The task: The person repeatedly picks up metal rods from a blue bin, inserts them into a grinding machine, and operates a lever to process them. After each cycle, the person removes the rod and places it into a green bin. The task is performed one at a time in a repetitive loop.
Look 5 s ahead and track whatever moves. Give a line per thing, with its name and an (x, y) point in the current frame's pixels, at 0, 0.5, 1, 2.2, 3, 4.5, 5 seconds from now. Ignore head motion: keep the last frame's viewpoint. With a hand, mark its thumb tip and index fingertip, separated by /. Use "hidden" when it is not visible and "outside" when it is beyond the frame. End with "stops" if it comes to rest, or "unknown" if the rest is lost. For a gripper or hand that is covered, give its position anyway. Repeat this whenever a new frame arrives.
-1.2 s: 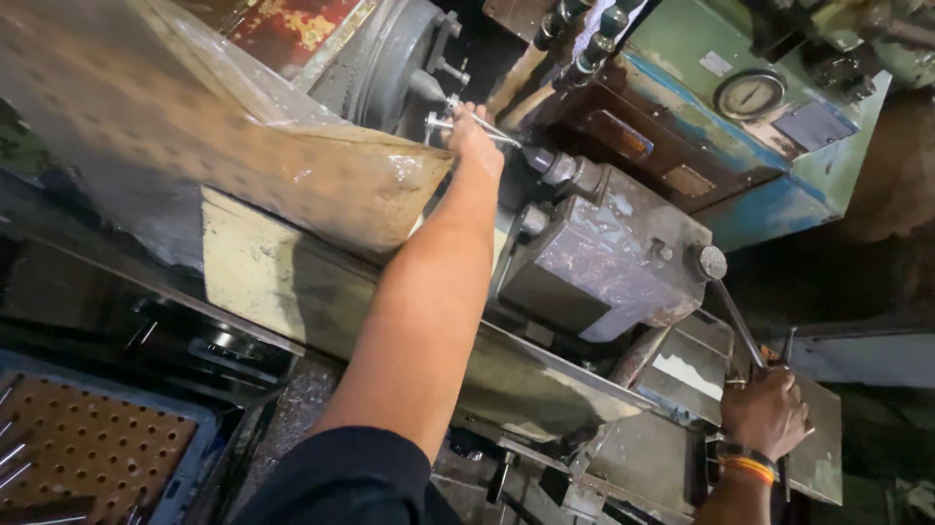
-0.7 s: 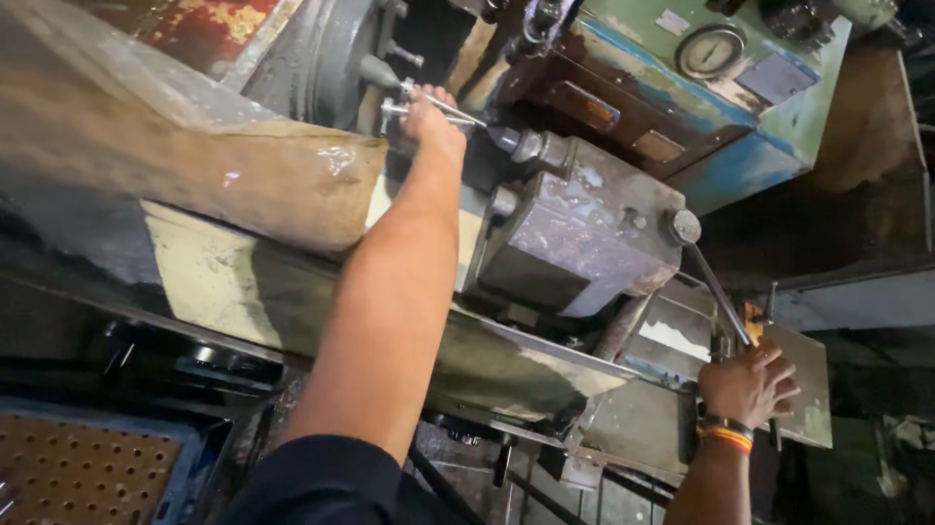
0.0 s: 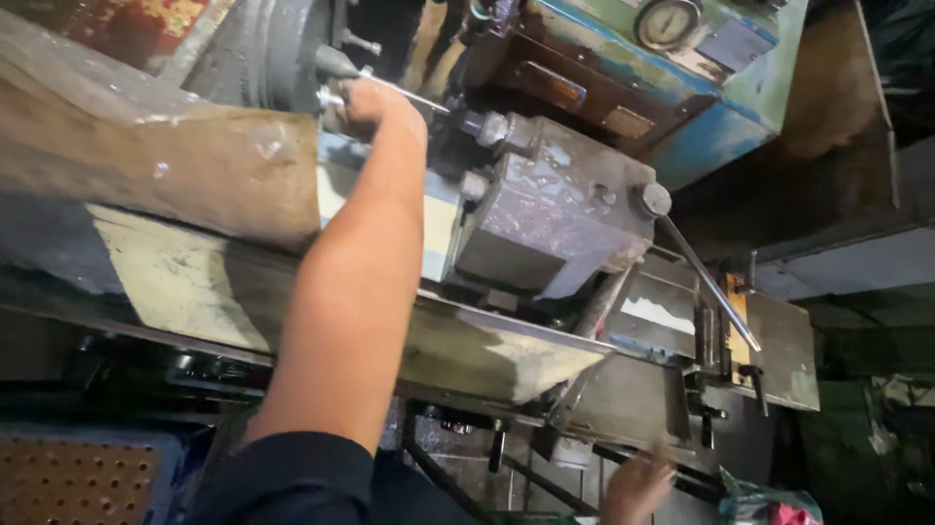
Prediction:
shiny metal rod: (452, 110) (487, 108) outside outside outside hidden hidden
small metal driving dog clamp: (327, 99) (452, 42) outside outside (451, 482) outside outside
left hand: (359, 86)/(352, 89) (479, 58)/(482, 76) outside outside (461, 455)/(446, 471) outside outside
right hand: (629, 450)/(642, 426) (541, 474)/(546, 468) outside outside outside outside outside

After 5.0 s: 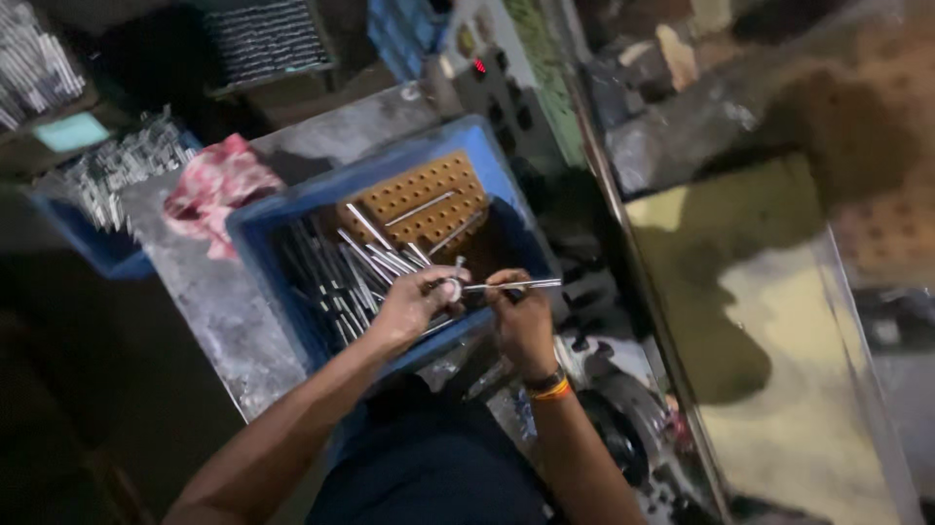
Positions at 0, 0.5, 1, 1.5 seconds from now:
shiny metal rod: (508, 286) (548, 339) (606, 349) (647, 356)
small metal driving dog clamp: (450, 287) (543, 298) (591, 349) (614, 343)
left hand: (451, 287)/(464, 282) (542, 279)/(545, 310) (600, 330)/(575, 348) (622, 346)/(599, 341)
right hand: (490, 294)/(491, 287) (544, 353)/(538, 350) (619, 350)/(602, 360) (659, 396)/(644, 410)

